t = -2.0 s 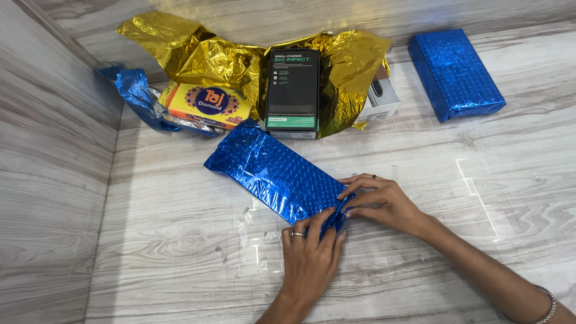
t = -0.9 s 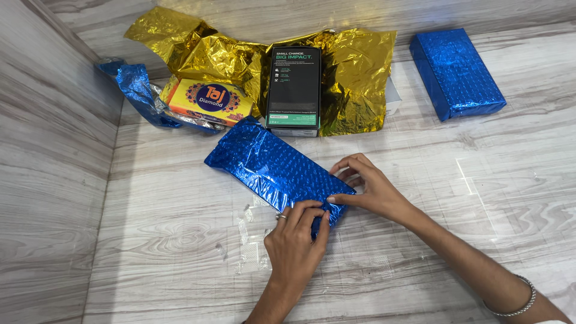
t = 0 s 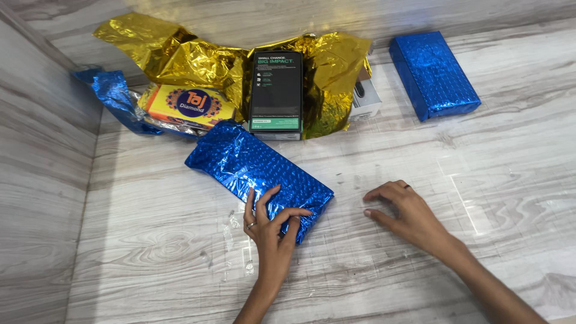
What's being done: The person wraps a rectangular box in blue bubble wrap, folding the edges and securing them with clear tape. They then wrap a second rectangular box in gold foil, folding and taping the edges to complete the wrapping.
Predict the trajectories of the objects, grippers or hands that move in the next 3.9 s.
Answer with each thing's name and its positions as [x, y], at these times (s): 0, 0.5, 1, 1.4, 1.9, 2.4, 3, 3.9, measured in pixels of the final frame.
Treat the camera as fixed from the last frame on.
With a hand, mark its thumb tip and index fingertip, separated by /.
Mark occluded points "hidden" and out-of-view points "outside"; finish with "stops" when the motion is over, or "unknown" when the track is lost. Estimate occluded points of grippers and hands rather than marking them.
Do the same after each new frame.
piece of clear tape: hidden hidden [380, 164] [377, 166] [326, 183] [294, 194] [292, 188] [291, 193]
left hand: [302, 217]/[310, 218] [302, 218]/[310, 218] [301, 217]/[309, 216] [300, 214]/[296, 198] [299, 214]/[279, 188] [300, 211]/[276, 186] [297, 212]/[293, 197] [295, 210]/[274, 196]
right hand: [370, 212]/[369, 200] [384, 180]/[386, 158] [379, 166]/[382, 162] [380, 173]/[380, 162] [334, 190]/[323, 174] [303, 205]/[290, 182] [290, 187]/[276, 159] [297, 203]/[281, 160]

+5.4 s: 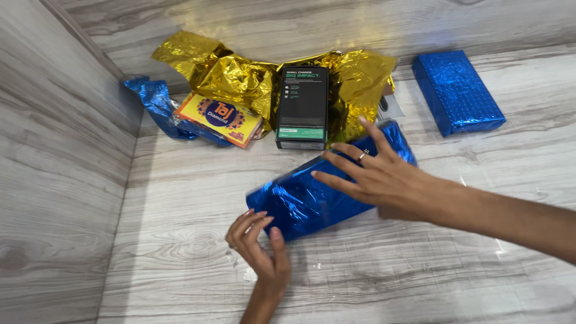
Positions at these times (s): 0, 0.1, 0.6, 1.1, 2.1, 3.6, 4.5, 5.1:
long box wrapped in blue foil: [326, 187] [342, 180] [316, 199] [283, 189] [290, 188] stops
left hand: [277, 229]/[269, 218] [274, 219]/[263, 203] [301, 212]/[294, 194] [287, 207]/[253, 197] [288, 209]/[270, 182] [302, 210]/[291, 186] stops
right hand: [380, 195]/[311, 171] [393, 176]/[313, 186] [346, 165]/[288, 165] [325, 196]/[318, 167] [336, 287]/[349, 237] [323, 236]/[321, 218] [345, 273]/[344, 235] [342, 245]/[347, 257]

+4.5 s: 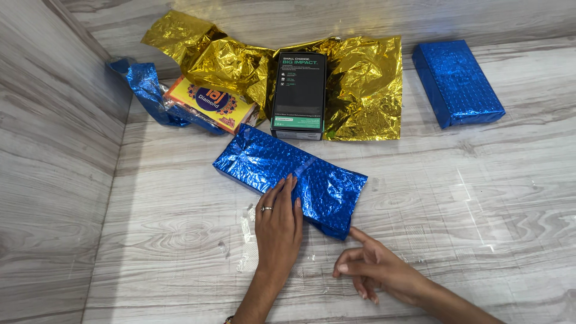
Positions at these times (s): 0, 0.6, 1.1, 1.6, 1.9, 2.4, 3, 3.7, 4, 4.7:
left hand: [299, 200]/[290, 178] [298, 202]/[291, 178] [298, 202]/[291, 179] [300, 204]/[293, 181] [300, 203]/[294, 181] [301, 203]/[295, 181] [312, 213]/[314, 199] [313, 214]/[315, 198] [325, 219]/[320, 200] [320, 219]/[322, 206]
right hand: [342, 265]/[341, 226] [339, 236]/[344, 248] [327, 249]/[331, 226] [334, 228]/[334, 215] [349, 240]/[343, 225] [317, 227]/[316, 207] [345, 228]/[346, 224] [336, 221]/[334, 213] [331, 209]/[333, 202] [342, 183]/[344, 174]

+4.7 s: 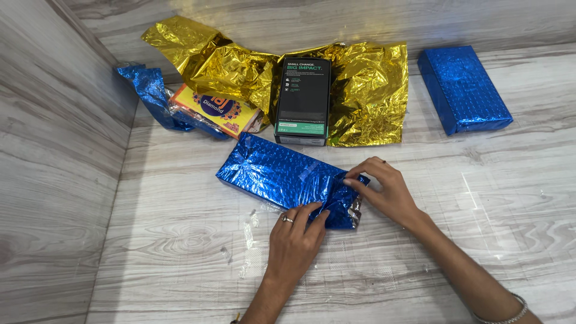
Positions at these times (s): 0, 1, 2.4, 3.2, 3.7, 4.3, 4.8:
left hand: [323, 224]/[324, 211] [322, 218]/[318, 210] [328, 220]/[321, 198] [328, 218]/[324, 208] [326, 205]/[316, 209] [329, 201]/[318, 207] [329, 199]/[319, 206]
right hand: [344, 188]/[347, 179] [336, 209]/[335, 201] [336, 215]/[341, 208] [336, 196]/[343, 192] [335, 197]/[340, 191] [335, 200]/[342, 190] [339, 193]/[345, 172]

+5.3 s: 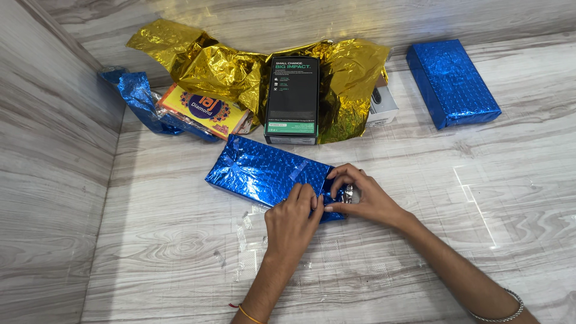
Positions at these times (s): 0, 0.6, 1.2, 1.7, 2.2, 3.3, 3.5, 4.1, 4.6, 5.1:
left hand: [321, 197]/[309, 206] [319, 196]/[308, 206] [319, 196]/[308, 205] [318, 196]/[309, 199] [319, 200]/[319, 193] [318, 196]/[315, 193] [318, 196]/[315, 193] [322, 192]/[312, 192] stops
right hand: [328, 212]/[327, 179] [333, 226]/[329, 221] [330, 215]/[336, 213] [336, 186]/[344, 186] [334, 180]/[332, 172] [331, 193]/[336, 178] [330, 195]/[334, 181] [328, 197]/[330, 176] [327, 197]/[327, 166] [326, 195]/[326, 176]

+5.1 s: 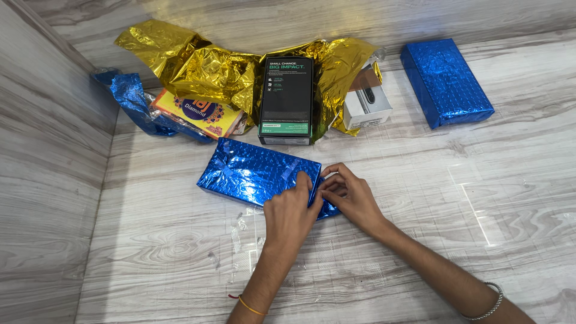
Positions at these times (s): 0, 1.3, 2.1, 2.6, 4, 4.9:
piece of clear tape: [222, 167] [222, 164] [219, 164] [219, 164] [234, 161] [237, 160]
left hand: [320, 192]/[306, 188] [316, 188]/[304, 180] [317, 187]/[303, 198] [309, 195]/[302, 198] [300, 232]/[291, 225] [298, 224]/[297, 215]
right hand: [322, 193]/[322, 174] [347, 209]/[328, 198] [325, 191]/[315, 183] [307, 157]/[303, 148] [315, 220]/[309, 215] [299, 212]/[295, 183]

